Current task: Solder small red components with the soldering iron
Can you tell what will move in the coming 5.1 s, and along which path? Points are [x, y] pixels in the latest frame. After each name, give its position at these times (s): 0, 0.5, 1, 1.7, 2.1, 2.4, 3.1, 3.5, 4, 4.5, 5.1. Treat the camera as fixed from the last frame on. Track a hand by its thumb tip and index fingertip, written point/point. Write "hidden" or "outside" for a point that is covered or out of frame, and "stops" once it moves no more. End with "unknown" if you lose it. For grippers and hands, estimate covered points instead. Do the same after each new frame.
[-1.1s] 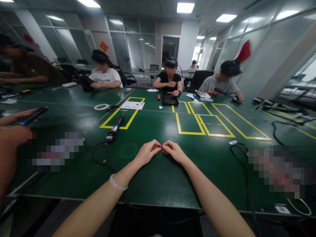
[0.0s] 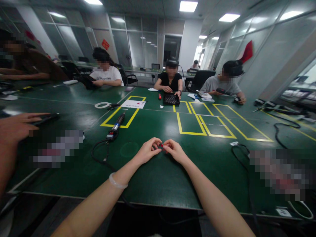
black corded soldering tool with blue band: [117, 125] [117, 125] [117, 125] [117, 125] [117, 125] [117, 125] [118, 126] [123, 128] [149, 135] [156, 138] [156, 137]
left hand: [161, 150]/[162, 144] [161, 147]/[161, 146] [161, 148]/[161, 149] [161, 150]/[161, 149] [161, 149]/[161, 149] [159, 145]/[161, 147] [119, 125]/[115, 128] [124, 129]/[120, 132] [150, 137]/[146, 132] [158, 140]/[154, 134] [157, 140]/[160, 135]
right hand: [164, 147]/[164, 146] [163, 149]/[163, 144] [163, 150]/[163, 147] [163, 150]/[163, 149] [163, 151]/[163, 147] [164, 150]/[164, 147] [165, 151]/[164, 148] stops

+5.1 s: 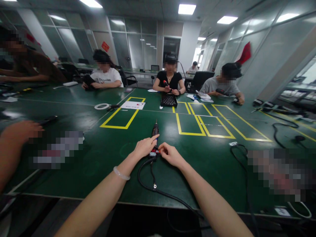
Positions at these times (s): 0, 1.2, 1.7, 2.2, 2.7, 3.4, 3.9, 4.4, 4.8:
black corded soldering tool with blue band: [155, 138] [156, 136] [139, 130] [118, 124] [118, 124] [116, 127] stops
left hand: [156, 141]/[159, 135] [159, 151]/[160, 141] [140, 143]/[143, 133] [118, 133]/[120, 126] [117, 132]/[114, 132] [163, 144]/[164, 141] [161, 147]/[163, 146] [160, 149]/[160, 147] [160, 150]/[160, 147]
right hand: [162, 153]/[159, 151] [168, 149]/[166, 149] [168, 150]/[166, 149] [167, 149]/[165, 149] [168, 150]/[165, 150] [163, 152]/[161, 147] stops

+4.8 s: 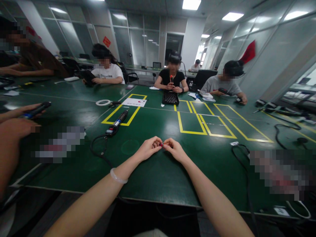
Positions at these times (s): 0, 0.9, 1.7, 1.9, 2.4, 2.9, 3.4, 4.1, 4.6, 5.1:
black corded soldering tool with blue band: [118, 122] [118, 122] [118, 122] [118, 122] [118, 122] [118, 122] [118, 122] [119, 122] [134, 130] [161, 136]
left hand: [162, 147]/[163, 144] [161, 148]/[162, 146] [161, 148]/[162, 146] [162, 148]/[162, 147] [162, 148]/[162, 146] [162, 147]/[162, 146] [160, 146]/[161, 143] [120, 123]/[116, 124] [135, 132]/[132, 134] [162, 139]/[160, 130]
right hand: [164, 146]/[164, 145] [164, 147]/[163, 146] [163, 148]/[163, 145] [163, 148]/[164, 146] [163, 148]/[164, 144] [163, 149]/[163, 146] [164, 148]/[163, 146] [165, 148]/[165, 146] [164, 150]/[164, 147] [166, 152]/[166, 149]

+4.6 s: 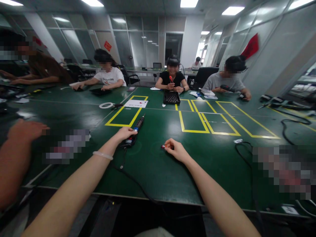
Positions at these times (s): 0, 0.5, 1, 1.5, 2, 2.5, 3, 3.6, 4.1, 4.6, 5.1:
black corded soldering tool with blue band: [136, 130] [162, 136] [161, 136] [161, 136] [162, 136] [139, 129] [125, 125] [127, 123] [123, 125] stops
left hand: [138, 133]/[135, 134] [163, 139]/[161, 130] [162, 137]/[162, 131] [164, 140]/[164, 134] [164, 149]/[166, 138] [141, 141]/[142, 131] [127, 133]/[126, 126] [130, 129]/[127, 129] [166, 146]/[169, 140] [164, 144]/[168, 139] [165, 147]/[168, 143]

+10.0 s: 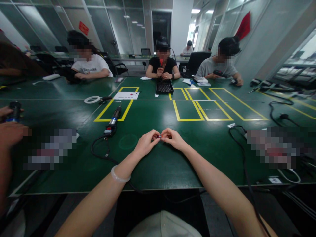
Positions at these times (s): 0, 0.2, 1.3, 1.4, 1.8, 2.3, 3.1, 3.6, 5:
black corded soldering tool with blue band: [114, 120] [114, 120] [116, 120] [115, 120] [133, 124] [159, 129] [158, 129] [157, 129] [118, 119]
left hand: [160, 139]/[161, 137] [160, 139]/[161, 136] [117, 120]/[111, 122] [118, 121]/[113, 123] [135, 127]/[131, 129] [160, 133]/[156, 126] [159, 134]/[162, 130] [161, 143]/[162, 132] [121, 128]/[118, 121]
right hand: [161, 139]/[162, 136] [162, 139]/[162, 136] [164, 139]/[164, 136] [164, 139]/[164, 136] [163, 140]/[163, 137] [166, 144]/[166, 141] [165, 142]/[161, 142] [168, 140]/[160, 141] [167, 137]/[160, 138]

